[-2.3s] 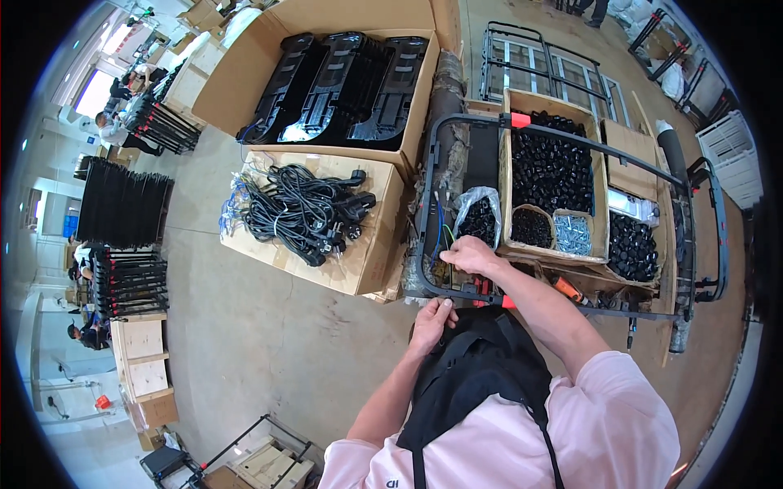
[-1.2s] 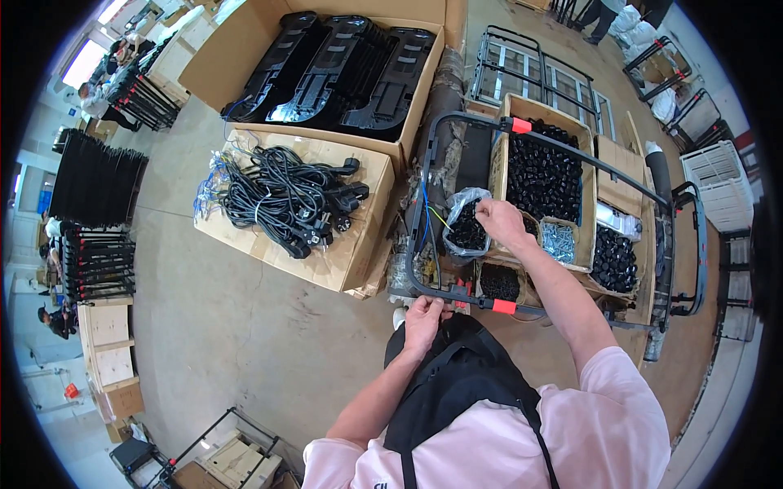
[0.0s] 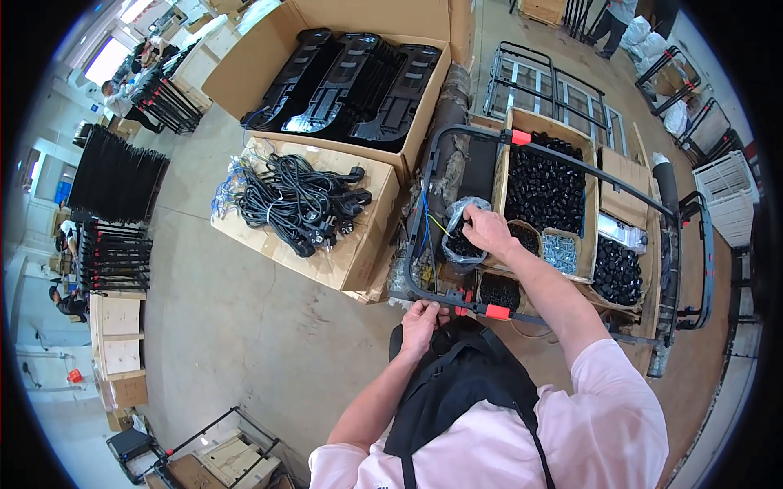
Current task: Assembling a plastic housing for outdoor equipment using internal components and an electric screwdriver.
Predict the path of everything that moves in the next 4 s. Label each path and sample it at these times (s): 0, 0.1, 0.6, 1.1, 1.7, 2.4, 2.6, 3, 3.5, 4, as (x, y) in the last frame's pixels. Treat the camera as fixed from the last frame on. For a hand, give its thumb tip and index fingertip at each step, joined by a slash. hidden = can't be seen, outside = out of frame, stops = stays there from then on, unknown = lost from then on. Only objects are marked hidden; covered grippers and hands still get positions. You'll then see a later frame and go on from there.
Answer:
small black cord clip: hidden hidden hidden (470, 216) (477, 216) (487, 288) (476, 330) (449, 313) (437, 310) (425, 309)
left hand: (435, 302)/(440, 306) (436, 302)/(440, 306) (435, 302)/(439, 304) (437, 302)/(439, 305) (437, 302)/(441, 305) (434, 303)/(437, 306) (437, 304)/(439, 307) (438, 304)/(440, 307) (435, 307)/(439, 315) (429, 318)/(431, 318)
right hand: (468, 225)/(469, 218) (472, 225)/(471, 217) (465, 224)/(467, 215) (472, 222)/(475, 217) (479, 213)/(474, 217) (494, 291)/(492, 284) (482, 329)/(480, 326) (455, 313)/(450, 313) (442, 308)/(434, 309) (430, 314)/(427, 307)

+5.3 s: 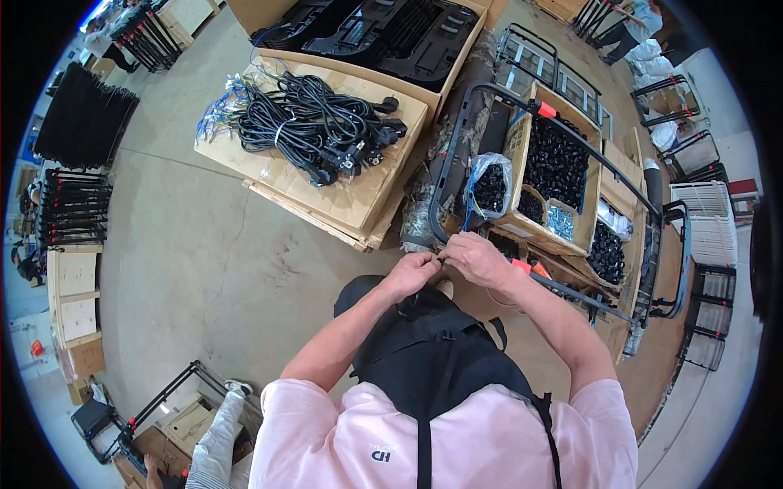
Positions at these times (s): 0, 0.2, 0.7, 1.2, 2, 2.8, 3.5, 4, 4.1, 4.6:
black power cord with colored wires: (460, 232) (460, 231) (460, 242) (451, 254) (456, 246) (454, 240) (462, 214) stops
red-handled pliers: (470, 254) (470, 254) (470, 254) (456, 250) (451, 291) (456, 291) (474, 289) (461, 286) (461, 284) (451, 282)
left hand: (439, 264)/(441, 271) (438, 263)/(440, 270) (431, 267)/(430, 271) (433, 273)/(433, 280) (440, 265)/(442, 272) (437, 261)/(436, 271) (459, 225)/(448, 223) (468, 227)/(450, 226) stops
right hand: (450, 263)/(447, 257) (448, 261)/(449, 258) (446, 289)/(452, 274) (448, 253)/(459, 256) (443, 311)/(458, 287) (448, 319)/(460, 281) (450, 305)/(464, 273) (435, 291)/(455, 271) (435, 290)/(456, 268) (435, 302)/(458, 265)

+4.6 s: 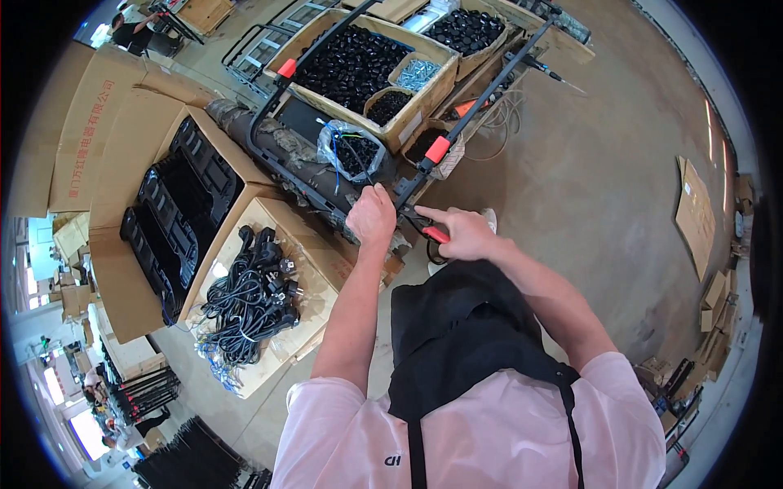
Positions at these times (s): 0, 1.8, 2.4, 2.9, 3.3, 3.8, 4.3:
black power cord with colored wires: (371, 182) (373, 193) (399, 202) (424, 231) stops
red-handled pliers: (429, 230) (425, 192) stops
black vented plastic housing: (169, 220) (169, 220) (169, 220) (172, 215) (161, 193) (325, 140) (320, 165)
left hand: (380, 185)/(377, 199) (381, 193)/(382, 213) (354, 177)/(355, 188) (214, 233)/(182, 236) (181, 224)/(181, 225) (341, 215)/(323, 215) (355, 217)/(333, 217)
right hand: (450, 248)/(421, 210) (410, 233)/(415, 240) (432, 223)/(433, 225) (454, 193)/(450, 188) (402, 111)/(397, 107) (362, 146)/(363, 144) (350, 174)/(351, 171)

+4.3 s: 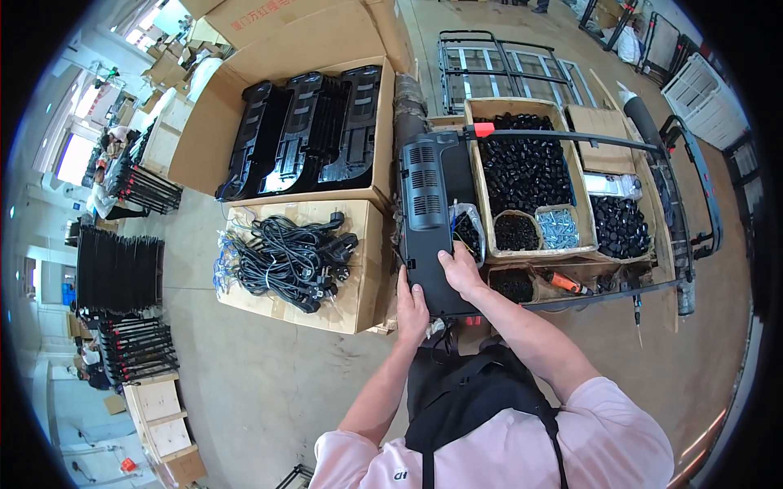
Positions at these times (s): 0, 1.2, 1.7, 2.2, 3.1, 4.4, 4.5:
orange power screwdriver: (565, 282) (561, 288) (582, 289) (612, 335) (654, 291) (550, 260) (539, 256)
handful of black screws: hidden hidden (506, 289) (518, 285) (513, 256) (478, 279) (471, 277)
left hand: (416, 286)/(402, 268) (500, 303)/(507, 301) (517, 286)/(515, 291) (527, 279)/(529, 285) (513, 237)/(521, 238) (466, 255)/(479, 258) (460, 254)/(472, 255)
right hand: (442, 251)/(446, 247) (548, 278)/(543, 284) (579, 282)/(573, 279) (605, 334)/(613, 323) (631, 286)/(641, 263) (528, 273)/(532, 239) (518, 270)/(521, 236)

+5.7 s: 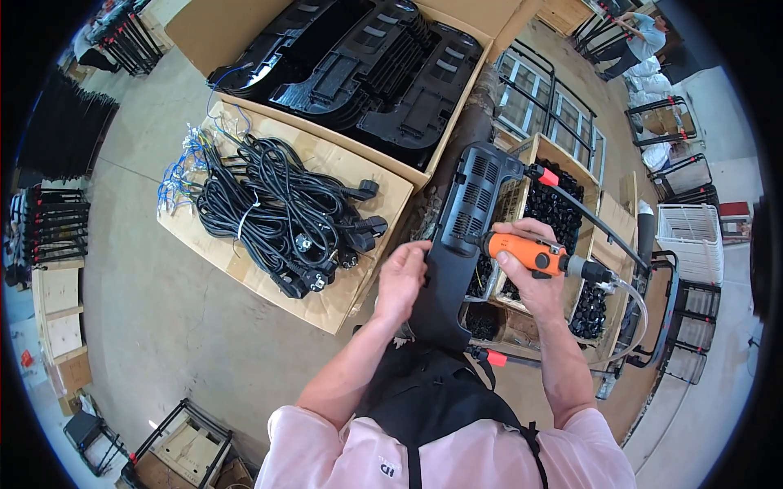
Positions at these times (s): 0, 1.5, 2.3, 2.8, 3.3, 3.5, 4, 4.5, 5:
orange power screwdriver: (530, 253) (484, 230) (551, 300) (564, 366) (549, 388) (539, 384) (507, 377) (499, 369) (512, 380)
handful of black screws: hidden (442, 304) (461, 322) (477, 346) (477, 367) (470, 368) (450, 373) (445, 373) (444, 364)
left hand: (420, 249)/(431, 247) (438, 282)/(451, 287) (467, 304)/(475, 303) (478, 326)/(485, 328) (476, 347)/(485, 348) (469, 349)/(479, 352) (447, 355)/(458, 357) (451, 354)/(456, 349) (440, 341)/(450, 345)
right hand: (500, 256)/(517, 224) (461, 237)/(465, 217) (526, 305)/(542, 273) (544, 371)/(560, 349) (529, 391)/(545, 372) (519, 387)/(534, 366) (487, 380)/(494, 362) (481, 376)/(484, 357) (488, 386)/(496, 363)

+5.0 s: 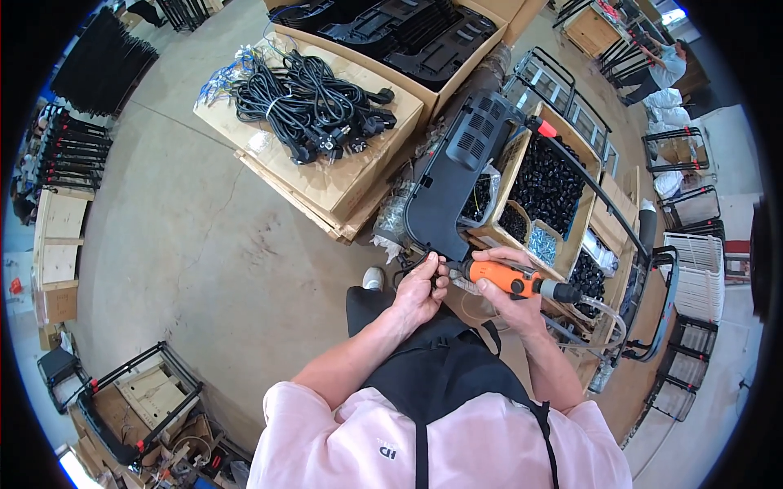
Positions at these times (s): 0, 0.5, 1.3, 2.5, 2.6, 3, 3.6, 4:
orange power screwdriver: (507, 279) (484, 267) (464, 254) (501, 232) (499, 230) (495, 223) (460, 197) (449, 197)
handful of black screws: (434, 281) (435, 279) (424, 283) (426, 242) (427, 240) (428, 235) (432, 256) (424, 251)
left hand: (433, 254)/(442, 260) (429, 255)/(445, 260) (424, 261)/(440, 267) (426, 215)/(434, 223) (426, 213)/(434, 220) (423, 210)/(433, 214) (435, 230)/(447, 238) (433, 226)/(436, 237)
right hand: (480, 284)/(490, 255) (459, 269)/(467, 242) (443, 258)/(447, 233) (475, 236)/(489, 204) (472, 234)/(487, 203) (467, 226)/(481, 197) (436, 201)/(448, 176) (426, 200)/(429, 182)

